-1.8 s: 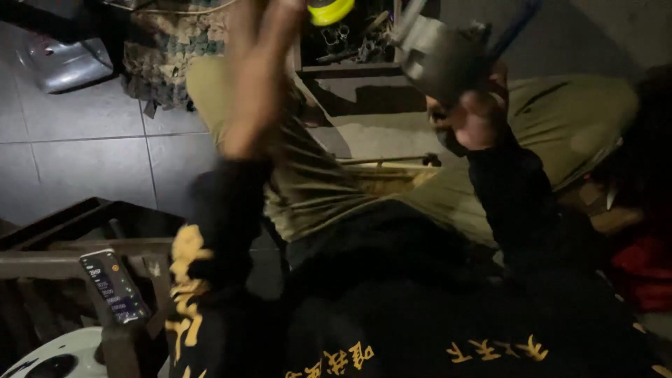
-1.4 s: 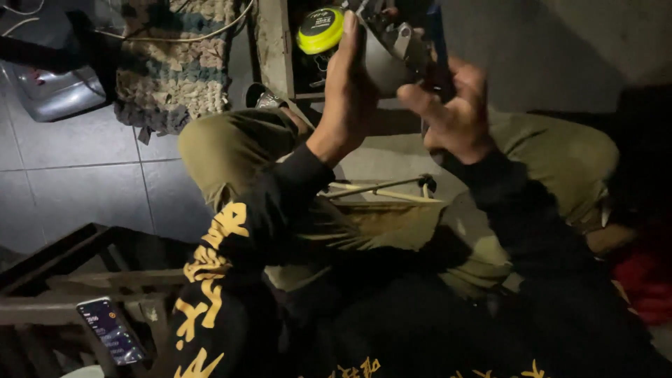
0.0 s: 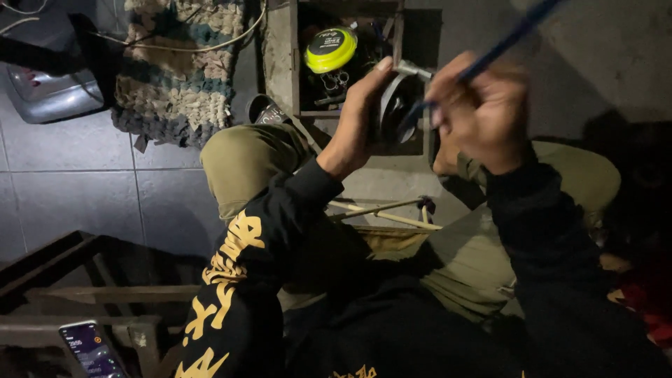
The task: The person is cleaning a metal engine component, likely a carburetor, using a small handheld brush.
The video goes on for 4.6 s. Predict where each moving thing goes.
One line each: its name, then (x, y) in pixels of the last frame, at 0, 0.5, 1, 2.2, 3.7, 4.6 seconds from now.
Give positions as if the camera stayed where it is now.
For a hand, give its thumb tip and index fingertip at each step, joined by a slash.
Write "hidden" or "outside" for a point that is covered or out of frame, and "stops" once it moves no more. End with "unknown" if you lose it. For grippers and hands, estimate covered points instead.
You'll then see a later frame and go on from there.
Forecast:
gray metal engine component: (401, 103) (425, 112) (375, 131) (310, 157) (320, 144) (318, 163)
blue long-handled brush: (481, 63) (555, 40) (456, 51) (347, 132) (362, 91) (355, 152)
left hand: (386, 64)/(408, 80) (397, 98)/(431, 82) (351, 107)/(374, 108) (284, 143)/(313, 133) (289, 125)/(312, 112) (294, 147)/(320, 134)
right hand: (431, 89)/(427, 102) (569, 20)/(529, 36) (442, 49)/(438, 52) (327, 152)/(328, 147) (337, 120)/(339, 108) (330, 181)/(331, 165)

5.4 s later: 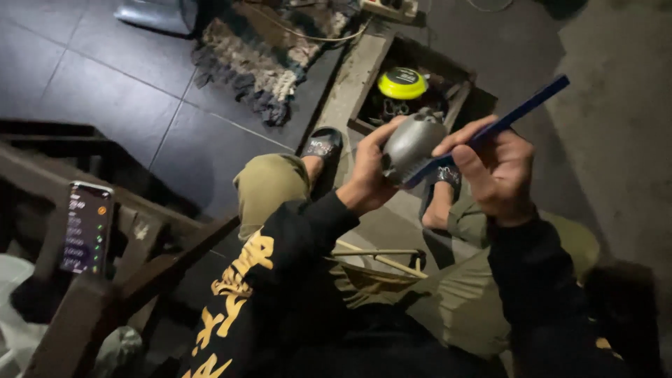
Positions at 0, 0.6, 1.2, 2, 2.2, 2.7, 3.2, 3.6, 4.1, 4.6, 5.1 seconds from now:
gray metal engine component: (413, 147) (414, 150) (421, 152) (424, 141) (416, 143) (408, 139) (404, 136) (411, 137) (421, 145) (419, 145) (414, 144)
blue long-handled brush: (487, 131) (511, 132) (523, 137) (525, 130) (517, 129) (500, 140) (501, 119) (509, 121) (499, 148) (499, 145) (522, 143)
left hand: (402, 123)/(414, 123) (404, 126)/(414, 128) (407, 131)/(424, 129) (406, 124)/(420, 118) (415, 115)/(419, 116) (409, 117)/(411, 129) (397, 114)/(408, 122) (403, 106)/(413, 106) (405, 114)/(417, 116) (405, 115)/(415, 120) (399, 112)/(402, 109)
right hand: (463, 137)/(464, 137) (470, 140)/(471, 140) (482, 148)/(483, 148) (476, 148)/(473, 147) (461, 144)/(463, 138) (465, 142)/(462, 134) (463, 132)/(459, 126) (464, 134)/(461, 130) (461, 155)/(465, 146) (461, 162)/(473, 141) (468, 162)/(483, 149)

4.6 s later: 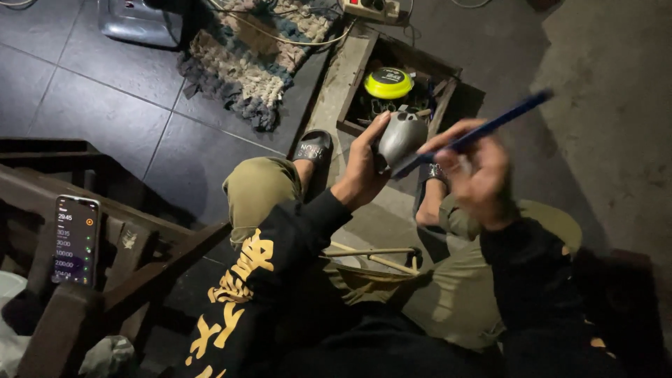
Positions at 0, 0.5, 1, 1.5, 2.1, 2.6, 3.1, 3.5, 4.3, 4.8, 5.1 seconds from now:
gray metal engine component: (401, 141) (398, 140) (404, 142) (414, 153) (424, 170) (426, 171) (425, 172) (425, 164) (404, 108) (371, 134) (395, 129)
blue long-handled brush: (472, 134) (494, 131) (474, 147) (511, 122) (507, 123) (514, 124) (521, 125) (523, 123) (483, 42) (461, 86) (488, 111)
left hand: (384, 111)/(397, 116) (379, 108)/(384, 107) (387, 120)/(398, 115) (433, 179)/(420, 128) (436, 194)/(434, 137) (439, 196)/(437, 139) (439, 196)/(433, 142) (417, 159)/(424, 131) (382, 76)/(427, 76) (351, 94)/(399, 105) (369, 88)/(423, 94)
right hand: (437, 154)/(448, 133) (443, 153)/(458, 139) (441, 159)/(454, 150) (495, 128)/(498, 121) (499, 119)/(501, 118) (502, 128)/(503, 123) (506, 129)/(508, 124) (509, 124)/(514, 116) (483, 40)/(492, 27) (452, 86)/(457, 77) (475, 113)/(488, 103)

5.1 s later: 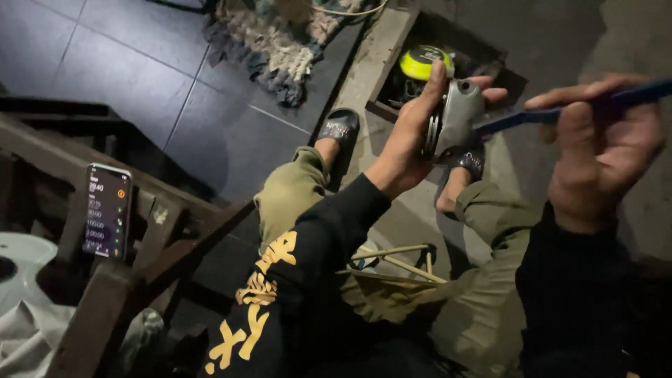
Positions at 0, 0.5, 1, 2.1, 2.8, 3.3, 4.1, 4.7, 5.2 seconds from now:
gray metal engine component: (457, 120) (482, 123) (488, 130) (433, 174) (453, 180) (425, 154) (388, 134) (372, 124) (381, 119)
blue long-handled brush: (578, 108) (657, 82) outside (538, 144) (589, 166) (584, 134) (431, 145) (414, 152) (399, 187)
wooden box of tools: (446, 82) (446, 82) (446, 82) (446, 82) (446, 82) (446, 82) (437, 82) (421, 100) (399, 127)
left hand: (437, 71)/(493, 82) (471, 67)/(527, 95) (482, 74)/(535, 106) (431, 132)/(467, 149) (449, 145)/(483, 158) (418, 114)/(454, 116) (366, 98)/(416, 105) (348, 85)/(398, 90) (357, 83)/(404, 84)
right hand: (563, 109)/(577, 98) (591, 88)/(598, 84) (637, 101)/(641, 93) (499, 154)/(502, 149) (541, 174)/(539, 166) (555, 130)/(556, 124) (424, 120)/(421, 127) (411, 146)/(410, 149) (391, 175)/(398, 179)

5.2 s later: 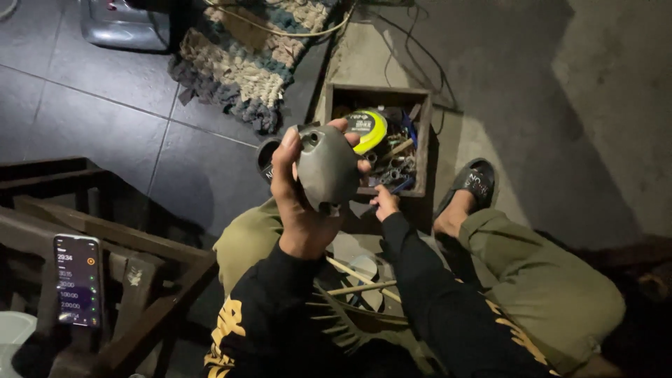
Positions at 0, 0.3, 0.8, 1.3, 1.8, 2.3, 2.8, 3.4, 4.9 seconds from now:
gray metal engine component: (328, 168) (335, 165) (346, 168) (387, 185) (414, 218) (418, 210) (422, 220) (421, 226) (421, 209)
blue long-handled brush: (386, 200) (385, 202) (459, 120) (508, 154) (529, 147) (525, 150) (527, 156) (508, 163) (507, 213)
left hand: (293, 138)/(347, 126) (300, 131)/(347, 119) (316, 129)/(368, 124) (366, 141)/(419, 148) (420, 183)/(433, 204) (430, 186)/(429, 196) (437, 200)/(434, 210) (439, 203)/(425, 221) (417, 175)/(446, 184)
right hand: (377, 188)/(385, 192) (377, 185)/(381, 196) (457, 122)/(457, 123) (522, 149)/(518, 131) (511, 157)/(532, 124) (509, 148)/(530, 126) (508, 157)/(525, 133) (505, 160)/(519, 138) (470, 229)/(502, 197)

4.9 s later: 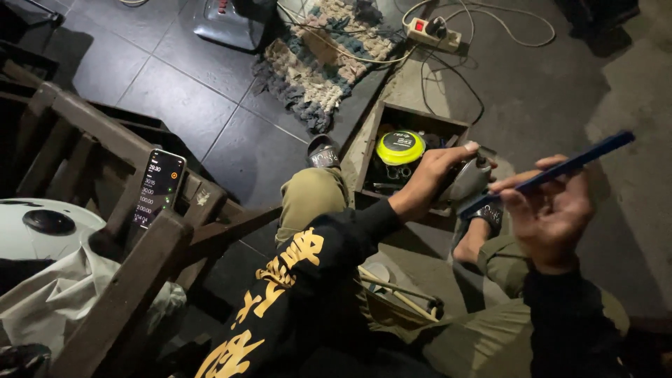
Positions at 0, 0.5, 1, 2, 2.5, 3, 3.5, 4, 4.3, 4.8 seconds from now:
blue long-handled brush: (546, 175) (573, 167) (550, 174) (552, 172) (562, 172) (571, 176) (547, 176) (557, 175) (572, 173) (559, 176)
left hand: (472, 146)/(492, 162) (463, 140)/(478, 148) (463, 143)/(480, 149) (461, 140)/(476, 150) (463, 141)/(475, 152) (460, 141)/(480, 155) (465, 144)/(476, 154) (469, 146)/(469, 164) (470, 148)/(480, 164) (466, 148)/(481, 154)
right hand: (512, 187)/(543, 164) (529, 176)/(564, 159) (524, 181)/(553, 161) (521, 182)/(550, 160) (530, 181)/(562, 160) (539, 180)/(574, 163) (518, 187)/(549, 165) (523, 187)/(554, 165) (537, 183)/(568, 163) (525, 187)/(555, 165)

